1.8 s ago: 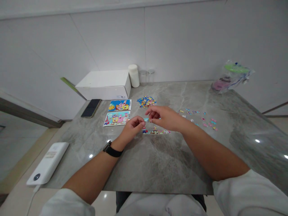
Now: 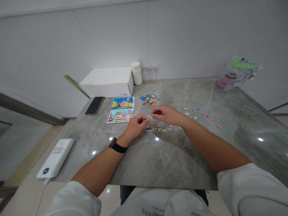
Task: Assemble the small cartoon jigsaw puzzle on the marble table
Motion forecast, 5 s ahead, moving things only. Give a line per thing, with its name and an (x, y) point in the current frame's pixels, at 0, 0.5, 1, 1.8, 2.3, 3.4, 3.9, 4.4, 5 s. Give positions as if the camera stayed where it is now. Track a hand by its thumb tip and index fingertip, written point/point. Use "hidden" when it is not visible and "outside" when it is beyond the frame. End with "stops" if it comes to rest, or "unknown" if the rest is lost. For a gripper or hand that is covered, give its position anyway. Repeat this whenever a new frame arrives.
small yellowish jigsaw piece: (151, 117) (155, 120) (156, 124) stops
left hand: (151, 120)/(147, 122) (153, 126)/(151, 128) (153, 131)/(154, 130) (154, 134)/(156, 133) (154, 133)/(156, 133) (153, 126)/(149, 132) stops
right hand: (152, 116)/(153, 118) (155, 120)/(156, 122) (157, 123)/(157, 125) (157, 124)/(157, 125) (157, 124)/(156, 125) (183, 104)/(183, 106) (194, 119)/(193, 120) (191, 128)/(192, 129) (189, 126)/(188, 126)

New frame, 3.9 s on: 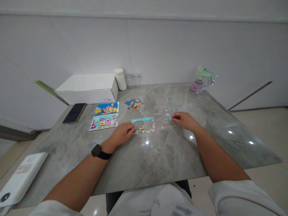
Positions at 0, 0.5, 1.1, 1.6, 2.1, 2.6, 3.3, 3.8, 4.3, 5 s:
yellow and pink jigsaw piece: hidden (171, 127) (168, 125) (154, 110) (137, 117) (135, 116) (138, 117) (159, 117) stops
left hand: (136, 128)/(133, 134) (136, 128)/(133, 134) (136, 128)/(133, 134) (136, 129)/(137, 131) (133, 123)/(134, 125) (132, 121)/(131, 125) (135, 126)/(135, 129) stops
right hand: (173, 119)/(172, 120) (171, 128)/(172, 128) (169, 126)/(169, 125) (154, 111)/(153, 111) (138, 119)/(136, 117) (135, 116)/(135, 116) (138, 117)/(139, 119) (160, 115)/(160, 116) (172, 96)/(172, 97) (198, 91)/(200, 93)

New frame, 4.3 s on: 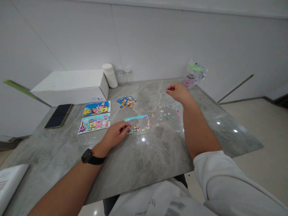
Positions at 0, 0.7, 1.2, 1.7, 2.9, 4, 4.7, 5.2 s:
pink and yellow jigsaw piece: (186, 118) (186, 118) (186, 118) (188, 117) (131, 119) (129, 124) (139, 118) (138, 125)
left hand: (129, 127)/(131, 129) (130, 128)/(130, 128) (130, 128)/(130, 128) (130, 128)/(130, 129) (129, 127)/(129, 127) (129, 126)/(129, 128) (133, 131)/(135, 131) (135, 137)/(139, 132)
right hand: (166, 92)/(166, 93) (191, 86)/(193, 87) (192, 102)/(193, 101) (189, 119)/(189, 118) (132, 118)/(134, 117) (130, 124)/(130, 124) (140, 118)/(139, 119) (141, 125)/(139, 125)

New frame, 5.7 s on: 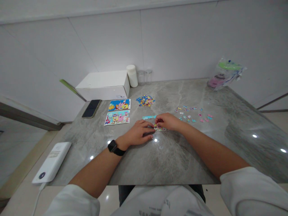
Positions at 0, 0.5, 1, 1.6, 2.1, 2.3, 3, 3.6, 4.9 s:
white and multicolored jigsaw piece: (175, 127) (175, 127) (175, 127) (175, 127) (175, 127) (175, 127) (175, 127) (177, 127) (155, 117)
left hand: (153, 137)/(157, 133) (154, 139)/(157, 133) (154, 138)/(157, 134) (147, 123)/(148, 124) (140, 116)/(140, 121) (140, 117)/(141, 120) (141, 118)/(142, 117) (143, 120)/(143, 118) (146, 123)/(148, 122)
right hand: (158, 125)/(156, 125) (157, 125)/(156, 125) (157, 125)/(155, 123) (165, 106)/(163, 104) (192, 94)/(192, 99) (189, 106)/(190, 109) (179, 125)/(175, 125) (179, 129)/(177, 128) (156, 118)/(154, 118)

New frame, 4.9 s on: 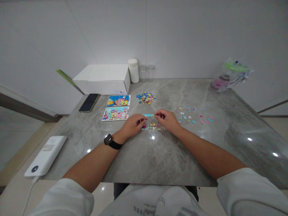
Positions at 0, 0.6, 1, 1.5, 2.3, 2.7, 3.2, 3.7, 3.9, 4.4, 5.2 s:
white and multicolored jigsaw piece: (155, 116) (153, 120) stops
left hand: (145, 121)/(148, 120) (148, 129)/(151, 127) (149, 130)/(153, 129) (149, 131)/(153, 130) (149, 131)/(153, 130) (149, 131)/(153, 130) (149, 131)/(153, 129) (146, 122)/(143, 126) stops
right hand: (155, 117)/(154, 117) (155, 120)/(153, 120) (155, 121)/(153, 121) (154, 121)/(153, 121) (156, 121)/(152, 123) (156, 121)/(152, 123) (156, 121)/(152, 123) (179, 96)/(175, 94) (184, 93)/(181, 93) (175, 112)/(172, 112) (174, 117)/(172, 116)

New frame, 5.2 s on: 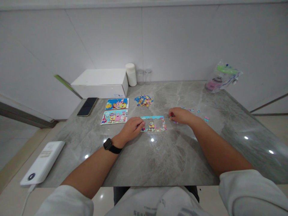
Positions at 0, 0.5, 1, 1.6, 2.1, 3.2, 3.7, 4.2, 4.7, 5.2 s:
yellow and pink jigsaw piece: (170, 117) (164, 113) (155, 117) (149, 123) (148, 123) (154, 122) (153, 122) (153, 122) (153, 123) hidden
left hand: (145, 123)/(142, 129) (146, 124)/(143, 129) (147, 126)/(146, 127) (148, 126)/(146, 128) (147, 126)/(146, 128) (150, 136)/(155, 131) stops
right hand: (172, 119)/(170, 118) (165, 112)/(165, 112) (156, 117)/(156, 116) (150, 123)/(150, 122) (149, 122)/(149, 122) (154, 121)/(154, 122) (155, 122)/(154, 123) (155, 123)/(154, 123) (154, 124)/(154, 123) (154, 124)/(151, 123)

